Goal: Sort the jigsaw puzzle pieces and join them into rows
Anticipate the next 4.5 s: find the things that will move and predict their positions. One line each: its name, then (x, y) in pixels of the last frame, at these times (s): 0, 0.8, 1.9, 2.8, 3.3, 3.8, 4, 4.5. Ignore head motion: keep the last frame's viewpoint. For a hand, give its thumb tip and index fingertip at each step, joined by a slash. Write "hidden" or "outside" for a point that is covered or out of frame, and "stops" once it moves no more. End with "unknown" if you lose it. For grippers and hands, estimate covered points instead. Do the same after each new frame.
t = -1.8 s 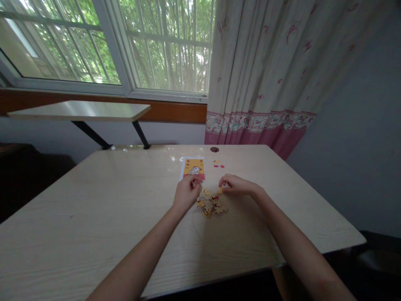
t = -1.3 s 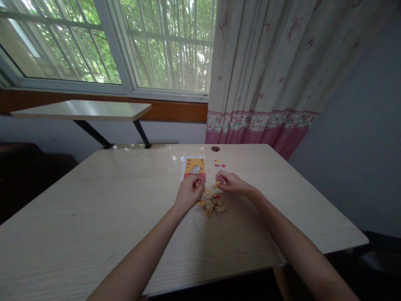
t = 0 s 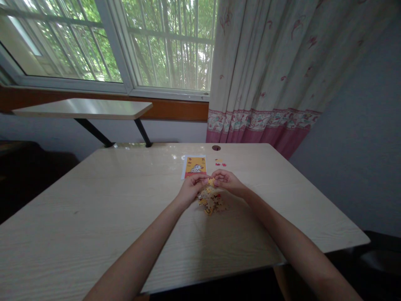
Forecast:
yellow jigsaw piece: (211, 181) (211, 177) (219, 169) (226, 157) (225, 159) stops
left hand: (209, 181)/(211, 179) (207, 182)/(209, 180) (204, 180)/(205, 182) (203, 181)/(204, 184) (203, 181)/(204, 183) (201, 180)/(202, 182) (202, 182)/(203, 183) (212, 199)/(213, 192)
right hand: (214, 184)/(212, 179) (214, 177)/(215, 176) (221, 173)/(220, 167) (228, 159)/(228, 157) (229, 162)/(228, 159) (228, 161)/(226, 161) (230, 160)/(228, 159) (238, 165)/(235, 165)

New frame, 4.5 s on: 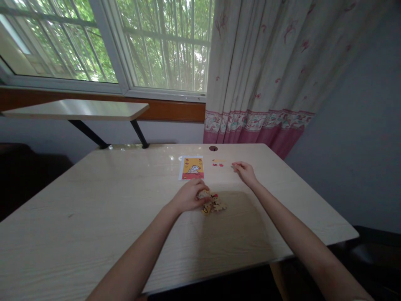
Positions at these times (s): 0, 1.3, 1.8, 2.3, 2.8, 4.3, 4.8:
red jigsaw piece: hidden (216, 193) (215, 188) (211, 190) (211, 184) (230, 160) (229, 164)
left hand: (209, 199)/(210, 192) (210, 199)/(210, 199) (206, 193)/(205, 195) (210, 193)/(211, 190) (208, 188)/(209, 183) (199, 186)/(200, 188) (201, 187)/(202, 188)
right hand: (234, 165)/(231, 165) (216, 196)/(213, 196) (215, 188)/(214, 185) (213, 190)/(214, 185) (215, 188)/(213, 183) (232, 163)/(232, 161) (232, 165)/(231, 164)

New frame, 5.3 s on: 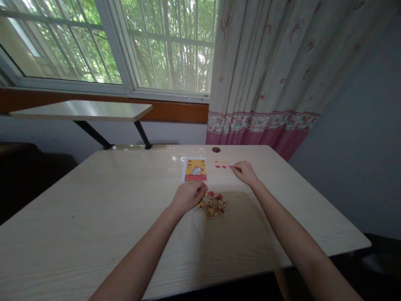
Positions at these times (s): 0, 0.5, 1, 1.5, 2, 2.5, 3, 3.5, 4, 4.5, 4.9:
red jigsaw piece: (211, 193) (211, 193) (211, 193) (211, 193) (211, 193) (211, 194) (211, 193) (212, 187) (232, 169) (231, 169) (239, 167)
left hand: (203, 189)/(204, 191) (204, 190)/(204, 191) (203, 189)/(204, 190) (203, 188)/(204, 190) (208, 191)/(211, 187) (210, 195)/(210, 194) (210, 194)/(209, 193) (212, 188)/(211, 187) (202, 183)/(203, 184) stops
right hand: (233, 169)/(231, 169) (224, 171)/(223, 167) (219, 173)/(218, 166) (221, 176)/(219, 169) (224, 173)/(221, 170) (220, 191)/(218, 192) (216, 195)/(215, 195) (215, 191)/(214, 187) (235, 173)/(233, 169) (235, 172)/(233, 167) (240, 167)/(240, 167)

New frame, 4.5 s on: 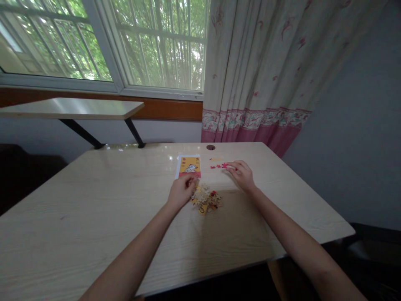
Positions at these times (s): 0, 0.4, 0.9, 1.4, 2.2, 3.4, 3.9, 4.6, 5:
red jigsaw piece: (224, 166) (233, 164) hidden hidden hidden (230, 166) stops
red jigsaw piece: (213, 193) (213, 193) (213, 193) (213, 193) (213, 193) (213, 193) (214, 193) (209, 182) (217, 173)
left hand: (196, 180)/(197, 182) (196, 181)/(197, 183) (197, 181)/(197, 183) (197, 181)/(198, 182) (196, 181)/(197, 182) (195, 180)/(196, 181) (196, 181)/(197, 183) (206, 184)/(206, 186) (201, 180)/(202, 183)
right hand: (228, 168)/(227, 164) (234, 164)/(234, 164) (228, 169)/(225, 167) (220, 173)/(218, 167) (225, 170)/(223, 168) (227, 175)/(224, 174) (215, 194)/(213, 193) (208, 187)/(206, 180) (216, 178)/(214, 172)

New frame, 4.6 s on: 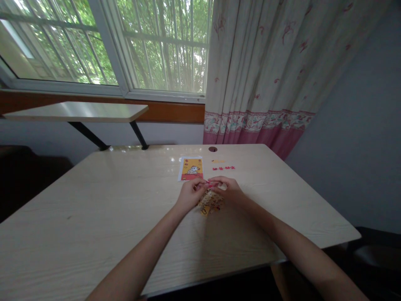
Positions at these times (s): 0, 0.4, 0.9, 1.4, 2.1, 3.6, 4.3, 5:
red jigsaw piece: (212, 183) (220, 175) (223, 169) (242, 160) (239, 166) stops
yellow jigsaw piece: hidden hidden hidden hidden hidden hidden (198, 188) (207, 186)
left hand: (209, 186)/(209, 187) (203, 181)/(204, 184) (197, 183)/(197, 185) (196, 185)/(196, 188) (198, 188)/(198, 188) (199, 190)/(199, 188) (201, 189)/(199, 189) (206, 186)/(202, 186)
right hand: (211, 189)/(209, 182) (218, 180)/(217, 174) (225, 174)/(224, 167) (240, 164)/(240, 159) (239, 168)/(239, 166) (239, 168)/(238, 165) (223, 179)/(219, 177) (209, 190)/(208, 183)

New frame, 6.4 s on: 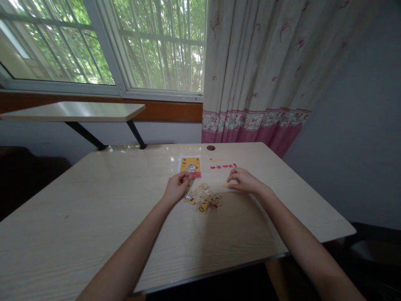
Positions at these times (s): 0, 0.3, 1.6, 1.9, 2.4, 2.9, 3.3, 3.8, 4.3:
yellow jigsaw piece: hidden hidden (201, 186) (207, 182) (220, 175) (226, 170) (227, 170) (234, 184) (233, 184)
left hand: (192, 177)/(193, 179) (192, 177)/(193, 178) (201, 189)/(200, 186) (206, 187)/(206, 183) (200, 180)/(201, 176) (190, 179)/(190, 180) (190, 180)/(189, 182) stops
right hand: (229, 187)/(228, 183) (228, 186)/(226, 184) (218, 183)/(216, 182) (210, 188)/(210, 181) (220, 178)/(219, 174) (230, 172)/(229, 168) (231, 173)/(230, 168) (236, 185)/(235, 183) (236, 185)/(235, 183)

